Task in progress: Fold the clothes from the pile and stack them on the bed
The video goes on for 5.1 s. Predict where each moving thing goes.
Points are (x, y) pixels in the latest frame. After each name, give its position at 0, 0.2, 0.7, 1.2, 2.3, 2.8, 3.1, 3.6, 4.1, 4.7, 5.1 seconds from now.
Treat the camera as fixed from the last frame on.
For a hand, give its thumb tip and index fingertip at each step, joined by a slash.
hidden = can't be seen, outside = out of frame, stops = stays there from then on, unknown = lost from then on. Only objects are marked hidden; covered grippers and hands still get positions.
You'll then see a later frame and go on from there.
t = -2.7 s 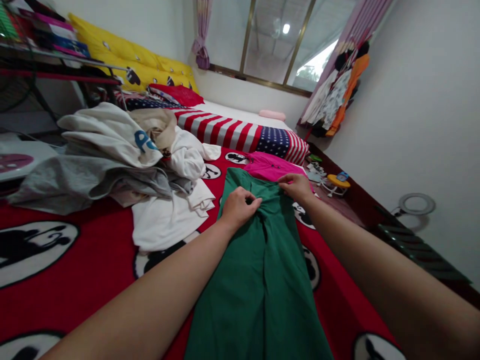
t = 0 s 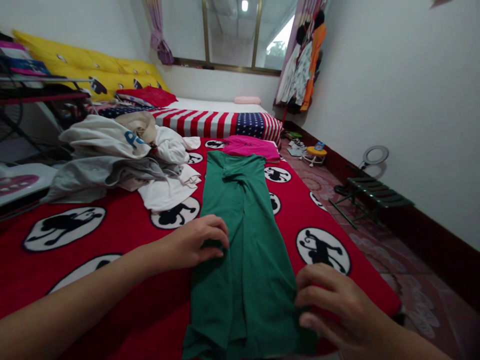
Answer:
green T-shirt: (241, 240) (241, 240) (234, 235) (233, 231) hidden (238, 224) (238, 224) (237, 234) (240, 209) (240, 206) (239, 205)
left hand: (223, 254)/(230, 254) (203, 300)/(206, 293) (159, 351)/(157, 349) (207, 280)/(203, 285) (242, 249)/(250, 254) (218, 245)/(233, 249) (175, 280)/(212, 258) unknown
right hand: (298, 321)/(295, 313) (270, 330)/(258, 320) (252, 333)/(252, 336) (249, 323)/(248, 313) unknown

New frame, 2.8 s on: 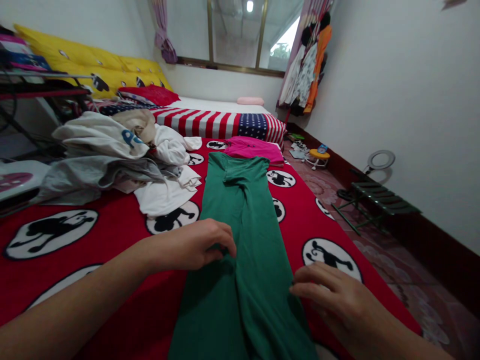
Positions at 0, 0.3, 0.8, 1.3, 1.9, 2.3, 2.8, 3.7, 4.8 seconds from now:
green T-shirt: (244, 235) (244, 235) (239, 247) (243, 219) (242, 212) (241, 212) (241, 212) (241, 212) (287, 167)
left hand: (217, 257)/(234, 263) (169, 297)/(211, 272) unknown
right hand: (309, 304)/(292, 308) (302, 310)/(275, 301) (314, 335)/(289, 326) (276, 192)/(275, 203) (264, 192)/(265, 184) (269, 209)/(266, 207) (274, 209)/(274, 209) (257, 189)/(261, 178) unknown

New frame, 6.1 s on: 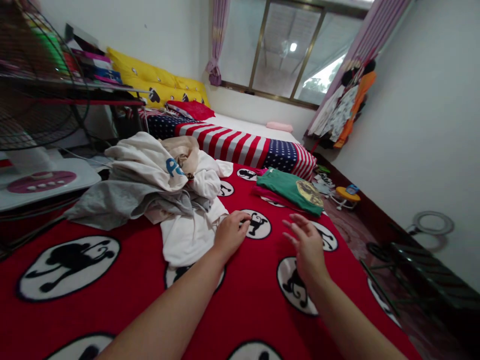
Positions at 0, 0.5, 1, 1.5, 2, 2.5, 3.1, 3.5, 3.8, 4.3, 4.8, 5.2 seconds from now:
white T-shirt with blue print: (149, 162) (149, 162) (149, 162) (149, 162) (149, 162) (151, 165) (277, 252) (267, 251) (262, 249) (253, 240) (275, 234) (278, 254)
left hand: (249, 222)/(253, 220) (248, 225)/(253, 224) (249, 226)/(254, 226) (249, 225)/(253, 225) (209, 184)/(204, 163) (138, 159)/(142, 164) (271, 249)/(275, 232) (252, 262)/(253, 253) (212, 203)/(205, 204) (226, 218)/(228, 200) (233, 229)/(235, 224) (277, 279)/(271, 268)
right hand: (293, 222)/(296, 216) (258, 262)/(256, 253) (257, 266)/(253, 257) (260, 264)/(258, 255) (260, 260)/(257, 253) (258, 261)/(255, 257) (328, 243)/(324, 237) (292, 252)/(298, 235) (324, 244)/(317, 245) (263, 278)/(262, 250) (352, 249)/(356, 240) (284, 277)/(285, 251)

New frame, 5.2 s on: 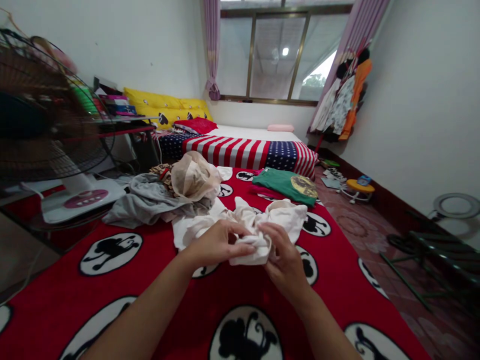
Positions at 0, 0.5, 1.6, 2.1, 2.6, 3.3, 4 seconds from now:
white T-shirt with blue print: (255, 230) (258, 228) (281, 244) (238, 222) (243, 244) (241, 301) (262, 253)
left hand: (254, 248)/(254, 243) (211, 218)/(216, 212) (234, 227)/(230, 212) (199, 193)/(192, 173) (174, 188)/(170, 173) (208, 216)/(203, 203) (207, 200)/(197, 186)
right hand: (265, 250)/(263, 229) (295, 236)/(294, 234) (243, 277)/(243, 285) (307, 227)/(307, 230) unknown

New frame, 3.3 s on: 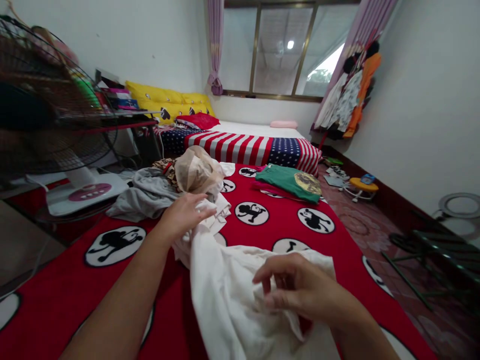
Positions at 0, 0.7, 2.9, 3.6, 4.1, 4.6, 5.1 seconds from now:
white T-shirt with blue print: (244, 295) (266, 249) (228, 290) (247, 284) (237, 278) (254, 262) (251, 278)
left hand: (211, 211)/(207, 198) (211, 194)/(201, 181) (86, 169)/(139, 178) (212, 218)/(214, 212) (208, 215)/(202, 201) (225, 198)/(210, 168) (225, 226)/(223, 210)
right hand: (265, 310)/(255, 287) (347, 219)/(368, 210) (394, 228)/(343, 232) (307, 239)/(305, 235) (295, 251)/(301, 233) (321, 219)/(347, 201) (290, 242)/(295, 228)

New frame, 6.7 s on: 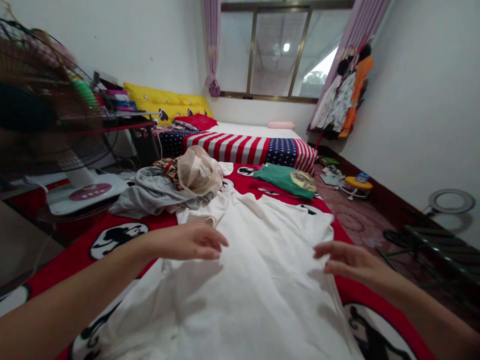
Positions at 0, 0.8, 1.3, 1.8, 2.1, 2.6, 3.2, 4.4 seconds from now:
white T-shirt with blue print: (251, 275) (275, 262) (264, 260) (253, 259) (250, 256) (251, 258) (247, 251) (258, 263)
beige garment: (199, 171) (199, 171) (199, 171) (199, 171) (193, 162) (193, 166) stops
left hand: (219, 260)/(229, 251) (257, 237)/(254, 218) (256, 237)/(253, 219) (228, 196)/(231, 186) (194, 185)/(205, 178) (223, 190)/(220, 181) (208, 174)/(210, 176) (261, 234)/(260, 216)
right hand: (327, 263)/(315, 256) (336, 224)/(336, 227) (287, 208)/(288, 210) (289, 205)/(290, 205) (288, 206)/(289, 205) (289, 205)/(289, 205) (289, 205)/(289, 206) (278, 209)/(274, 206)

